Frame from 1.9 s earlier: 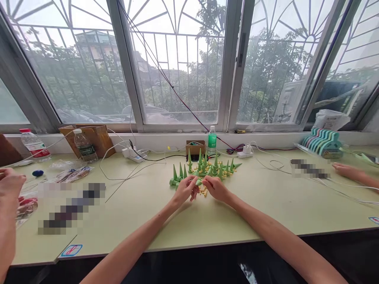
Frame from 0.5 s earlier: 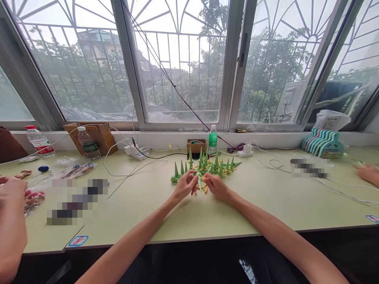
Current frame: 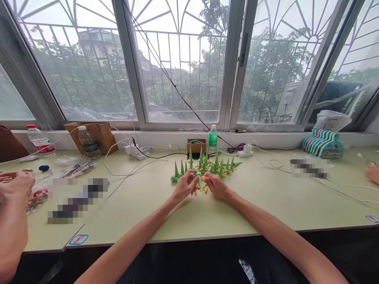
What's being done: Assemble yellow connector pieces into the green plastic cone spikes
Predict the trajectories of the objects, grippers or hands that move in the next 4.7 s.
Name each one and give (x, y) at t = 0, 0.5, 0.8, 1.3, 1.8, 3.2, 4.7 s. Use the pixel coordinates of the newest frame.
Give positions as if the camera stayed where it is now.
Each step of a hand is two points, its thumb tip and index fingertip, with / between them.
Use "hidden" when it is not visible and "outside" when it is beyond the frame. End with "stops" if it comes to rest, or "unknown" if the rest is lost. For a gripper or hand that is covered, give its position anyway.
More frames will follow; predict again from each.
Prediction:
left hand: (199, 177)/(198, 175) (204, 183)/(200, 179) (204, 182)/(199, 176) (195, 172)/(200, 191) (196, 174)/(203, 189) (202, 182)/(201, 185) (201, 179)/(198, 174)

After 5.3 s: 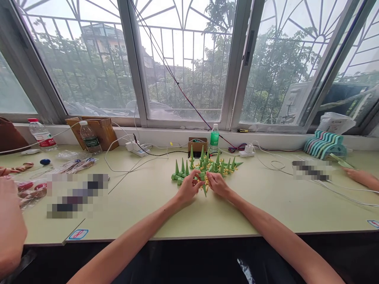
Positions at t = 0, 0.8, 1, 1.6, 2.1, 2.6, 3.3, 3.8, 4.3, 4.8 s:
left hand: (205, 181)/(201, 176) (197, 171)/(202, 190) (197, 172)/(203, 191) (200, 174)/(203, 184) (206, 185)/(203, 185) (206, 184)/(205, 182) (203, 181)/(204, 179) (201, 174)/(202, 174) (205, 182)/(201, 177) (201, 176)/(198, 175)

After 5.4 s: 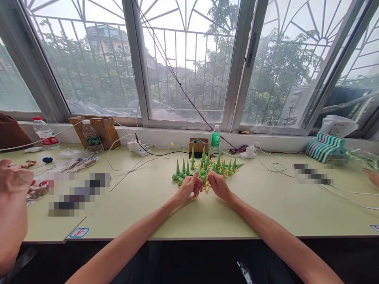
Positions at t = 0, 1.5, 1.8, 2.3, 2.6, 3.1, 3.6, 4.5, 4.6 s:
left hand: (198, 171)/(203, 188) (200, 174)/(201, 185) (200, 175)/(200, 185) (200, 175)/(200, 184) stops

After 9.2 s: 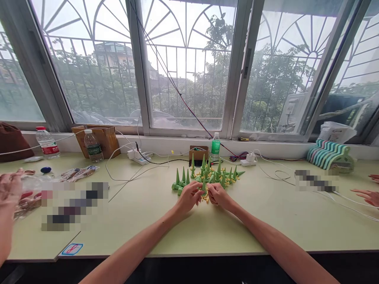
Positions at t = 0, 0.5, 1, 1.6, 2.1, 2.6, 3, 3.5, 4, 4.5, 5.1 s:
green plastic cone spike: (204, 188) (203, 190) (204, 189) (203, 192) (202, 192) (201, 191) (198, 187) (199, 190) (199, 192) (197, 188) (196, 187)
small yellow connector piece: hidden hidden hidden hidden hidden hidden hidden hidden (209, 191) (208, 183) (207, 184)
left hand: (205, 191)/(206, 192) (205, 190)/(200, 192) (207, 191)/(201, 193) (204, 187)/(201, 194) (203, 185)/(202, 196) (204, 185)/(201, 193) (201, 181)/(196, 187) (202, 183)/(198, 187) (202, 185)/(200, 188) (200, 182)/(198, 186) (198, 182)/(197, 184)
right hand: (206, 184)/(212, 196) (205, 185)/(211, 195) (206, 185)/(211, 195) (205, 188)/(211, 195) (202, 193)/(208, 196) (203, 191)/(209, 195) (214, 180)/(215, 186) (213, 191)/(213, 192) (211, 190)/(212, 192) (208, 183)/(209, 185) (208, 185)/(207, 187)

